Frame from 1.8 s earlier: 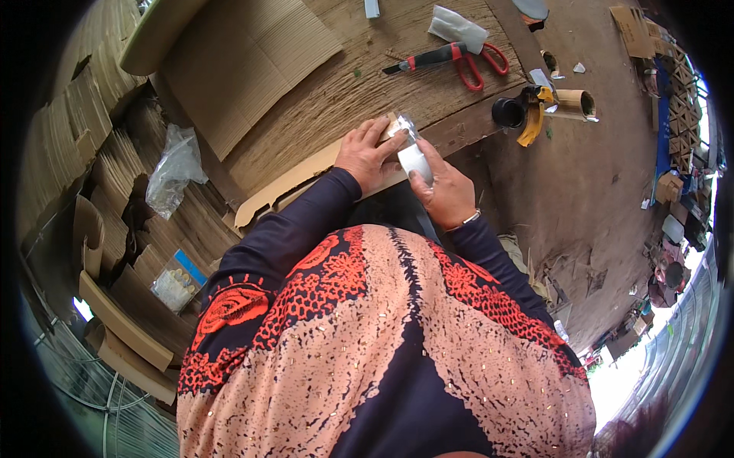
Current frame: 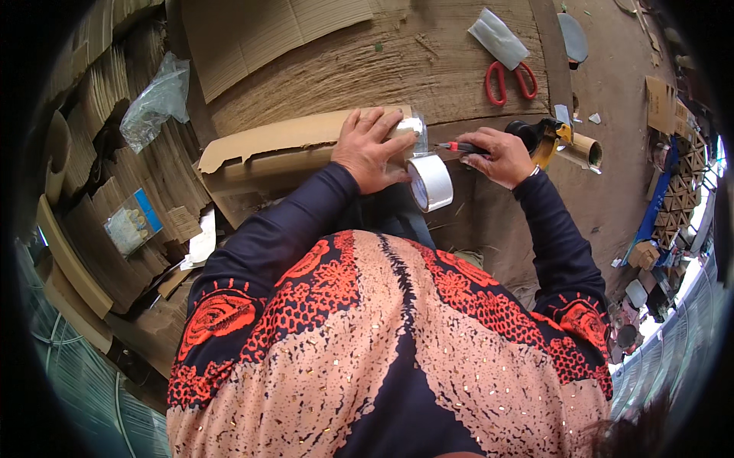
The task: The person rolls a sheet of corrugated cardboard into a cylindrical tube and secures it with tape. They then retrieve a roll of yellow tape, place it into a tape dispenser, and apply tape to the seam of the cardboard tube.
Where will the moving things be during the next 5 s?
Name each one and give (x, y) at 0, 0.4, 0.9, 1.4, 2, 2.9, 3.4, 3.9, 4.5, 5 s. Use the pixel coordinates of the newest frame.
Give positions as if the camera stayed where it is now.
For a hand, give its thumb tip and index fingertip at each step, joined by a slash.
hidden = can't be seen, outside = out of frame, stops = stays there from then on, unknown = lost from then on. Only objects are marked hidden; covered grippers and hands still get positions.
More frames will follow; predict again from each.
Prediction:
yellow tape dispenser: (544, 136) (544, 136) (544, 136) (544, 136) (544, 136) (544, 136) (565, 167) (536, 160) (459, 154) (501, 158)
red and black utility knife: (461, 147) (451, 151) (495, 134) (459, 88) (441, 73) stops
rolled cardboard tube: (304, 147) (304, 148) (307, 144) (304, 140) (303, 139) (302, 137) (301, 134) (307, 131) (307, 117) (307, 117)
left hand: (403, 171)/(413, 138) (400, 164)/(412, 133) (398, 169)/(415, 130) (396, 168)/(416, 136) (386, 171)/(418, 150) (387, 167)/(417, 151) (386, 166)/(412, 138) (340, 142)/(354, 104) (398, 119)/(402, 91) (486, 182)/(495, 171)
right hand: (469, 160)/(462, 139) (459, 160)/(460, 146) (498, 139)/(496, 127) (442, 105)/(459, 83) (409, 111)/(409, 105) (435, 138)/(415, 142) (518, 156)/(532, 159) (508, 136)/(509, 140) (519, 172)/(519, 168) (504, 190)/(505, 177)

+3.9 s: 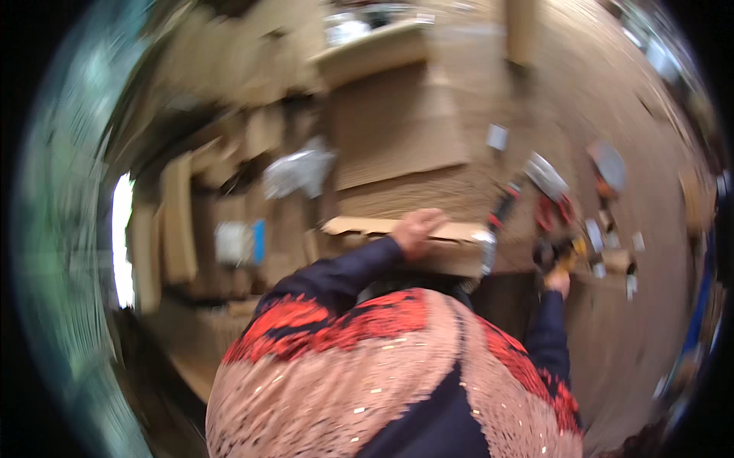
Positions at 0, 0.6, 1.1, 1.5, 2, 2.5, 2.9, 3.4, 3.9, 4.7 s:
yellow tape dispenser: (560, 254) (506, 250) (539, 262) (523, 225) (523, 225) (523, 225) (523, 225) (523, 225) hidden hidden
left hand: (429, 243)/(443, 217) (470, 229)/(474, 209) (523, 268)/(528, 257) (509, 330)/(520, 320) (557, 336)/(561, 329) (585, 275)/(583, 269) (598, 221)/(597, 221) (643, 245)/(636, 239) (656, 196)/(650, 190) (673, 125)/(666, 121)
right hand: (551, 256)/(553, 262) (561, 291)/(562, 288) (547, 303)/(548, 293) (553, 380)/(559, 372) (513, 387)/(513, 385) (655, 346)/(658, 339) (634, 358)/(633, 354) (657, 330)/(656, 332) (696, 265)/(693, 266) (705, 181)/(704, 182)

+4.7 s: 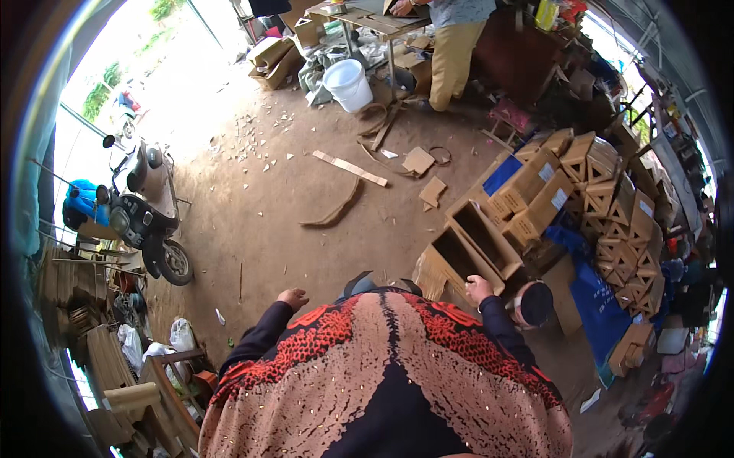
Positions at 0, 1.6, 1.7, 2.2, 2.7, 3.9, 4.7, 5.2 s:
plastic-wrapped stack of yellow tape rolls: (547, 13) (547, 13) (547, 13) (547, 13) (554, 15) (554, 27) (556, 29) (553, 44)
left hand: (313, 298)/(309, 292) (459, 90)/(456, 92) (458, 94)/(455, 97) (484, 83)/(483, 86) (477, 88)/(475, 92) (563, 21)/(553, 8) (573, 26)/(573, 12) (571, 39)/(575, 31)
right hand: (467, 285)/(469, 281) (566, 98)/(564, 98) (563, 70)/(563, 69) (564, 19)/(565, 20) (550, 1)/outside (551, 3)/(557, 6) (578, 23)/(580, 23) (580, 39)/(579, 48)

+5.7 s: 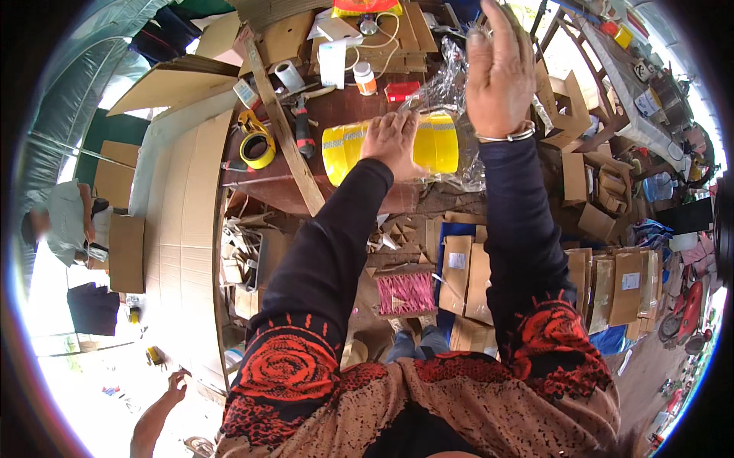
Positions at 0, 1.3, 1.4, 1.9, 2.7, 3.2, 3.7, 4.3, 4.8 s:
plastic-wrapped stack of yellow tape rolls: (388, 148) (381, 150) (385, 150) (382, 141) (352, 132) (351, 115) (359, 118) (359, 118) hidden
yellow tape roll: hidden (443, 136) (442, 141) (468, 161) (491, 312) (476, 292) (394, 293) outside outside
left hand: (423, 170)/(414, 112) (415, 166)/(408, 115) (417, 169)/(411, 116) (424, 160)/(417, 104) (385, 148)/(398, 113) (369, 129)/(330, 94) (361, 326)/(365, 320) outside outside
right hand: (453, 52)/(473, 25) (439, 109)/(449, 117) (441, 112)/(449, 116) (491, 140)/(492, 130) (504, 290)/(498, 293) (481, 274)/(477, 272) (380, 283)/(375, 274) outside/(283, 452) outside

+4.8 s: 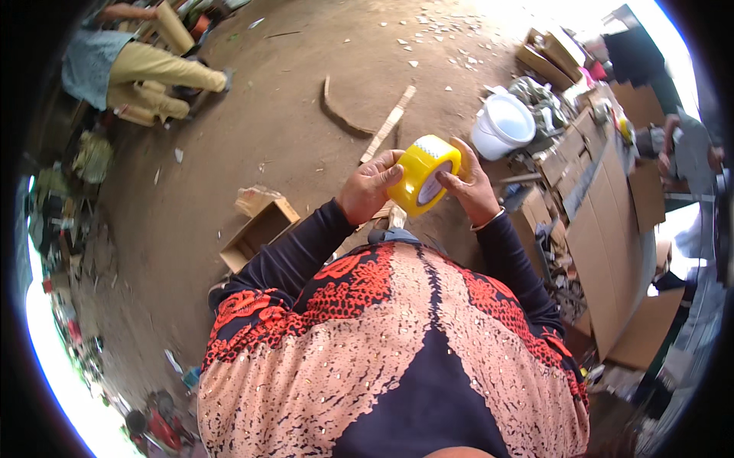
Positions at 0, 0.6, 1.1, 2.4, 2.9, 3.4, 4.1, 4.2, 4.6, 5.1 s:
yellow tape roll: (423, 174) (350, 167) (319, 137) (140, 259) (72, 309) hidden hidden hidden hidden hidden
left hand: (399, 165)/(417, 156) (334, 159)/(341, 151) (305, 152)/(309, 133) (149, 304)/(141, 276) (81, 348)/(75, 323) unknown
right hand: (442, 172)/(447, 144) (350, 145)/(334, 133) (314, 115)/(291, 110) (131, 242)/(119, 229) (67, 295)/(52, 288) unknown

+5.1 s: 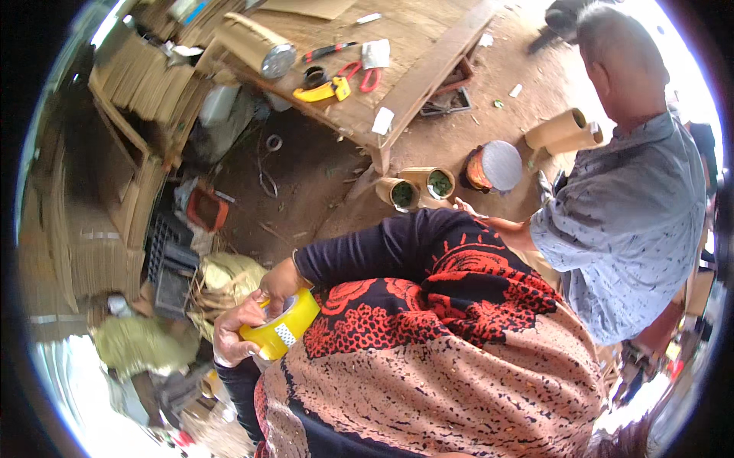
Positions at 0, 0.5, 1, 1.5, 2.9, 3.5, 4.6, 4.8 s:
yellow tape roll: (280, 324) (238, 208) (200, 158) (217, 100) (258, 52) (266, 71) (276, 64) (281, 64)
left hand: (255, 352)/(260, 326) (205, 210)/(222, 198) (173, 152)/(188, 146) (194, 92)/(209, 87) (233, 50)/(257, 45) (248, 74)/(266, 52) (255, 67)/(259, 51) (260, 62)/(270, 47)
right hand: (275, 323)/(262, 316) (233, 203)/(231, 197) (202, 152)/(205, 148) (218, 101)/(221, 96) (273, 47)/(284, 50) (284, 69)/(294, 62) (296, 67)/(305, 59) (300, 66)/(309, 60)

